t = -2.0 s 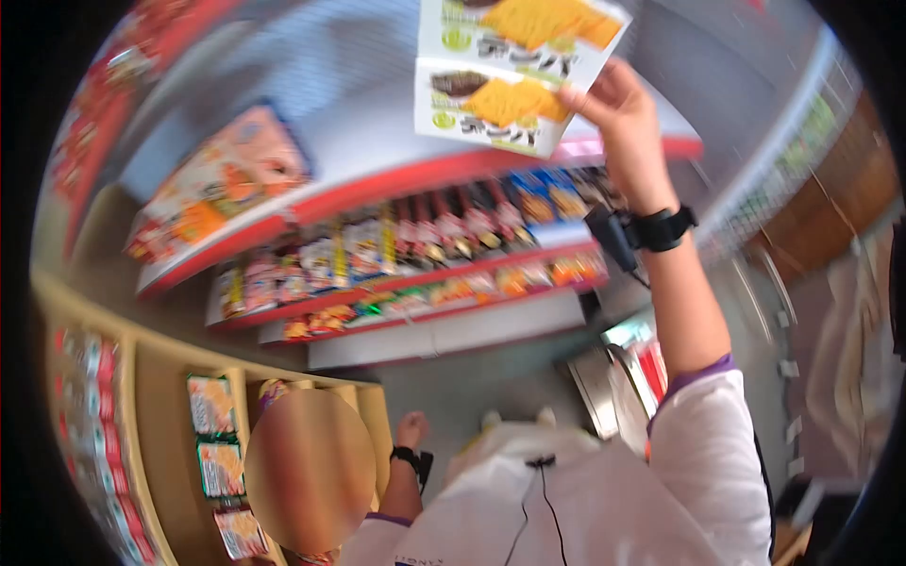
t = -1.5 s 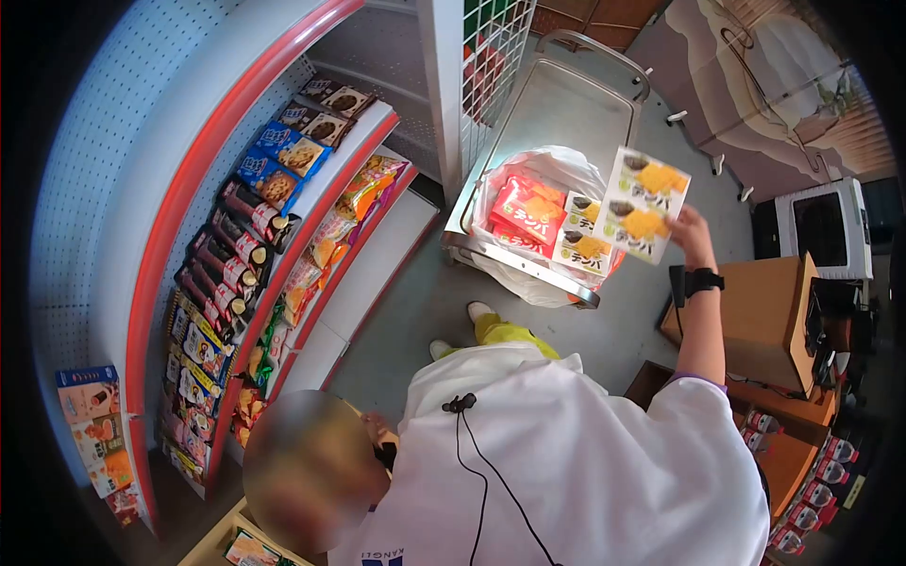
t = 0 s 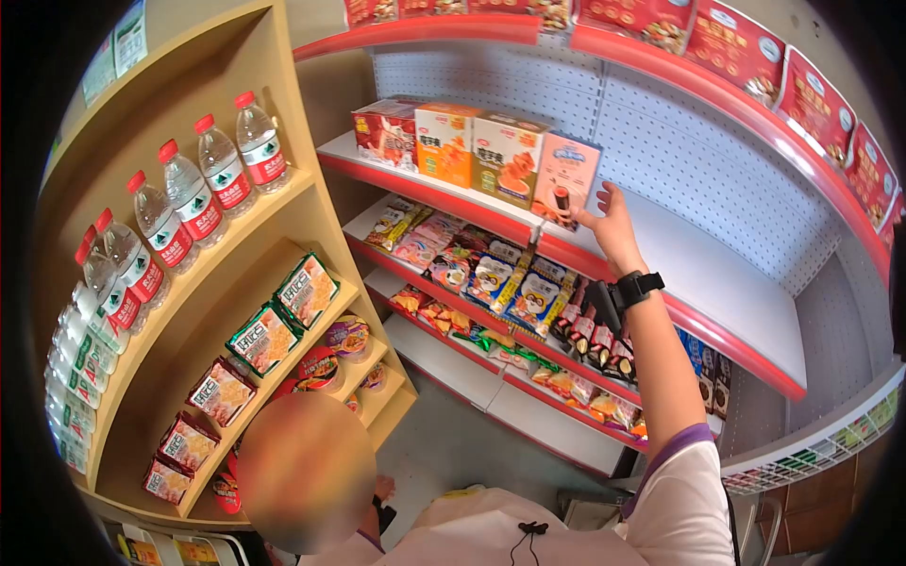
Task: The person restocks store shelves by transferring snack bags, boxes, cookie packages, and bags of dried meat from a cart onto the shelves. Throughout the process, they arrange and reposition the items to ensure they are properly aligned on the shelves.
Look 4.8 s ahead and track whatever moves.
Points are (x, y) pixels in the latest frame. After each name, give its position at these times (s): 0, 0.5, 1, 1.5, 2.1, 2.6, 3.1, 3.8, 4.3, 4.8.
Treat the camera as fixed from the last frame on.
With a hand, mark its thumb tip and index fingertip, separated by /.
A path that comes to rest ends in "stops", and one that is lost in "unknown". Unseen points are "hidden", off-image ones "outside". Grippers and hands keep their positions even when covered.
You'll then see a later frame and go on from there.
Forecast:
olive-white snack box and pink box pair: (532, 168) (527, 165) (549, 171) (747, 379) (725, 551) (703, 544) (692, 545) hidden hidden hidden
left hand: (394, 480)/(395, 484) (402, 442)/(404, 440) (390, 479)/(392, 484) (428, 440)/(430, 441) (494, 460)/(491, 458) (459, 500)/(459, 498) (484, 497)/(487, 489) (438, 278)/(437, 256) (362, 115)/(332, 128) (363, 110)/(357, 123)
right hand: (572, 207)/(604, 185) (526, 141)/(535, 105) (548, 145)/(557, 110) (777, 351)/(796, 312) (733, 549)/(745, 540) (713, 544)/(720, 539) (703, 548)/(709, 542) (672, 355)/(681, 329) (464, 162)/(505, 134) (457, 166)/(491, 144)

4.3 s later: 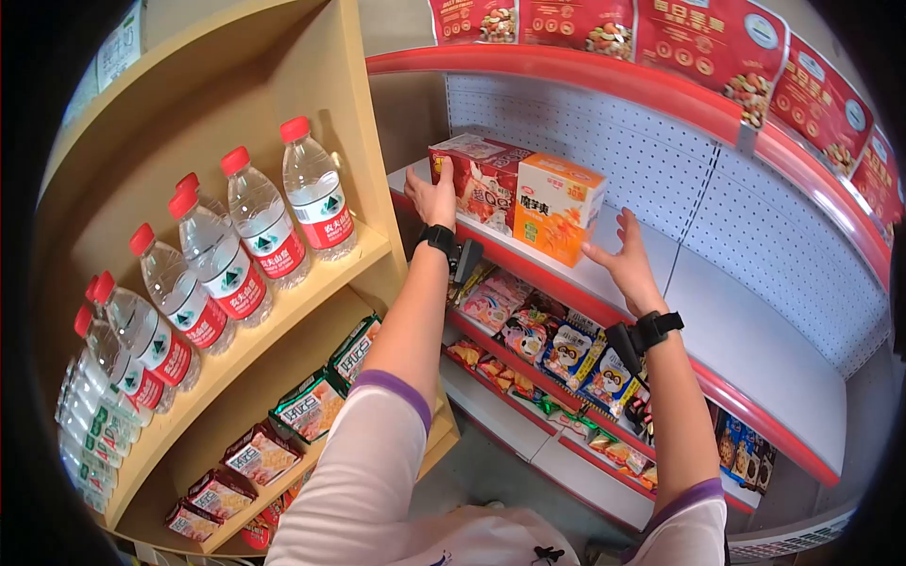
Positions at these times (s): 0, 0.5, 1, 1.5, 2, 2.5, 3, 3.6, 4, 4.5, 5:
orange and white snack box: (556, 209) (558, 209) (636, 237) (735, 325) (791, 473) hidden outside stops
red QQ snack box: (478, 180) (478, 183) (528, 193) (536, 195) (559, 199) (704, 326) outside hidden hidden hidden hidden
left hand: (448, 158)/(406, 167) (443, 146)/(433, 159) (484, 176)/(469, 170) (502, 182)/(483, 151) (507, 174)/(494, 153) (646, 286)/(638, 245) (751, 557)/(756, 511) outside unknown
right hand: (582, 246)/(624, 210) (565, 241)/(600, 214) (648, 266)/(677, 242) (733, 368)/(751, 341) (773, 502)/(786, 489) unknown

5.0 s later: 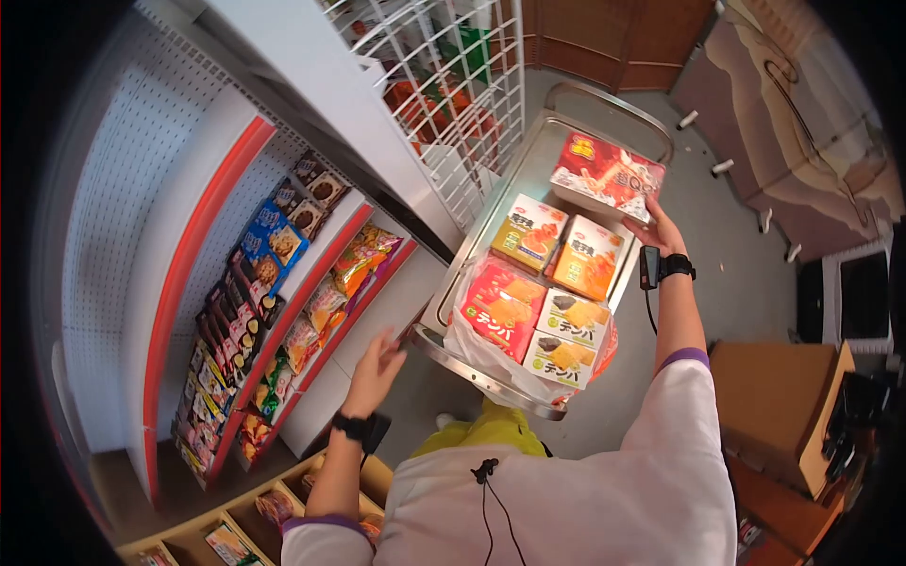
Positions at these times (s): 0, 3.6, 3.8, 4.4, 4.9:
red QQ snack box: (607, 175) (625, 258) stops

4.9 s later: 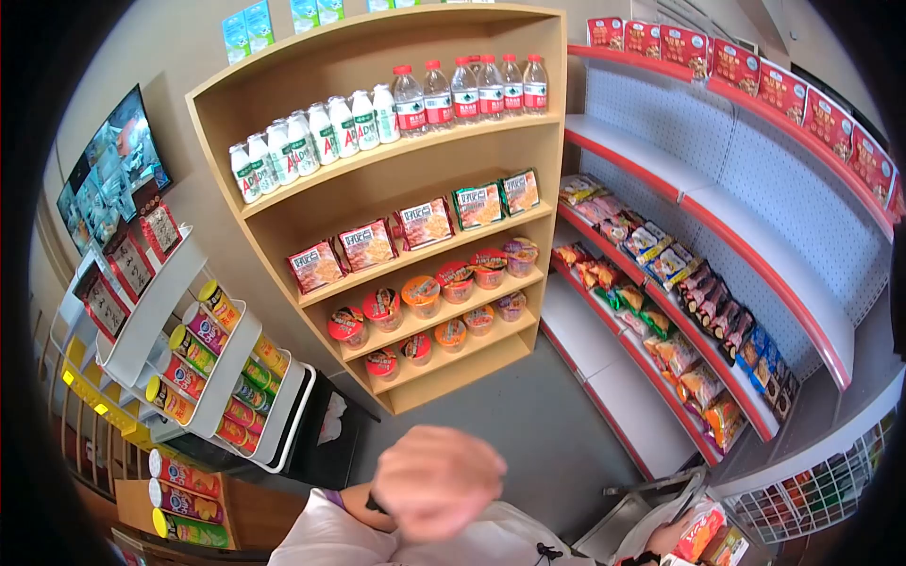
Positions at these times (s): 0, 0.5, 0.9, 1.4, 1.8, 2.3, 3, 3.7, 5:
left hand: (483, 495)/(490, 501) (533, 452)/(547, 444) (539, 457)/(550, 453) (546, 471)/(557, 468) (549, 481)/(559, 475) (545, 477)/(552, 468) (553, 486)/(561, 475) (566, 493)/(577, 483) (569, 500)/(584, 488)

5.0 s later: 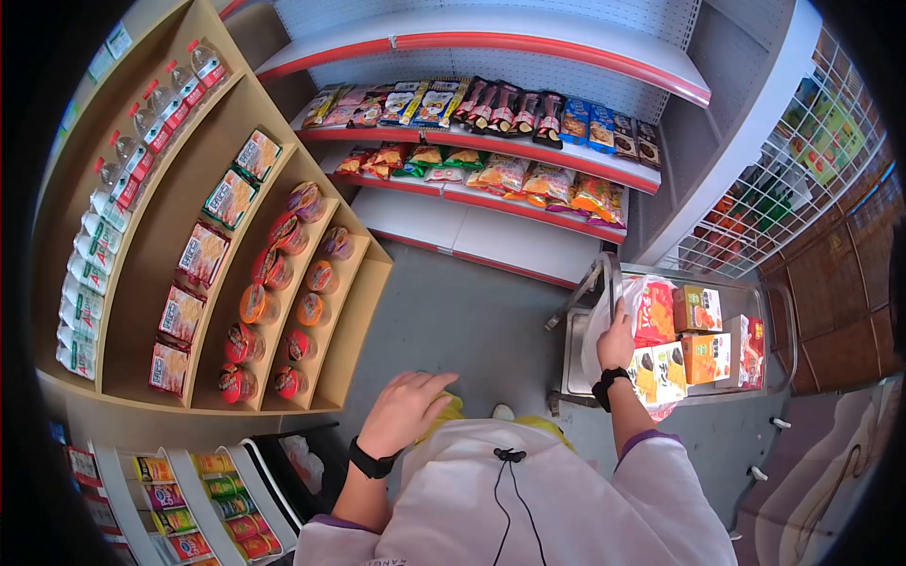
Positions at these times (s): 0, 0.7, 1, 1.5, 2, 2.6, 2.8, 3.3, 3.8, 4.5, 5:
left hand: (448, 399)/(452, 377) (437, 393)/(441, 370) (439, 393)/(443, 370) (441, 391)/(443, 370) (440, 393)/(443, 374) (443, 395)/(445, 377) (442, 396)/(444, 376) (446, 395)/(448, 374) (452, 386)/(455, 365) (448, 383)/(450, 363) (441, 379)/(444, 357)

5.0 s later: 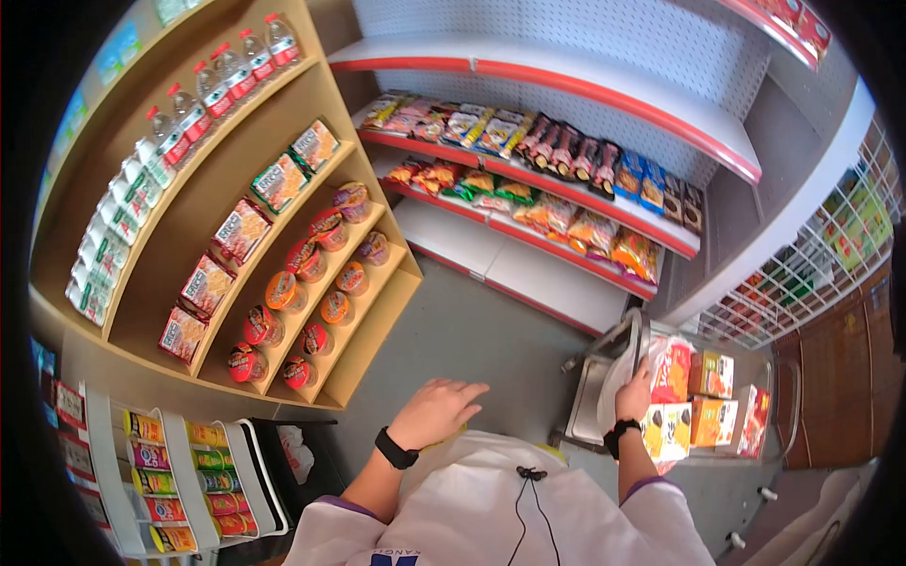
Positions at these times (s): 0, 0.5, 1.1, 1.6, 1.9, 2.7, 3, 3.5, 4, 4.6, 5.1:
left hand: (478, 409)/(484, 389) (494, 406)/(501, 388) (503, 412)/(510, 392) (498, 420)/(505, 400) (499, 418)/(506, 398) (527, 258)/(538, 242) (536, 213)/(549, 199) (553, 201)/(565, 187) (531, 209)/(537, 197) (623, 181)/(638, 167) (656, 209)/(667, 198)
right hand: (633, 387)/(649, 357) (635, 386)/(651, 356) (637, 385)/(653, 357) (637, 386)/(652, 357) (636, 387)/(652, 357) (636, 377)/(650, 350) (638, 353)/(650, 340) (686, 233)/(690, 243) (687, 226)/(692, 242) (681, 225)/(695, 244) (682, 217)/(707, 234)

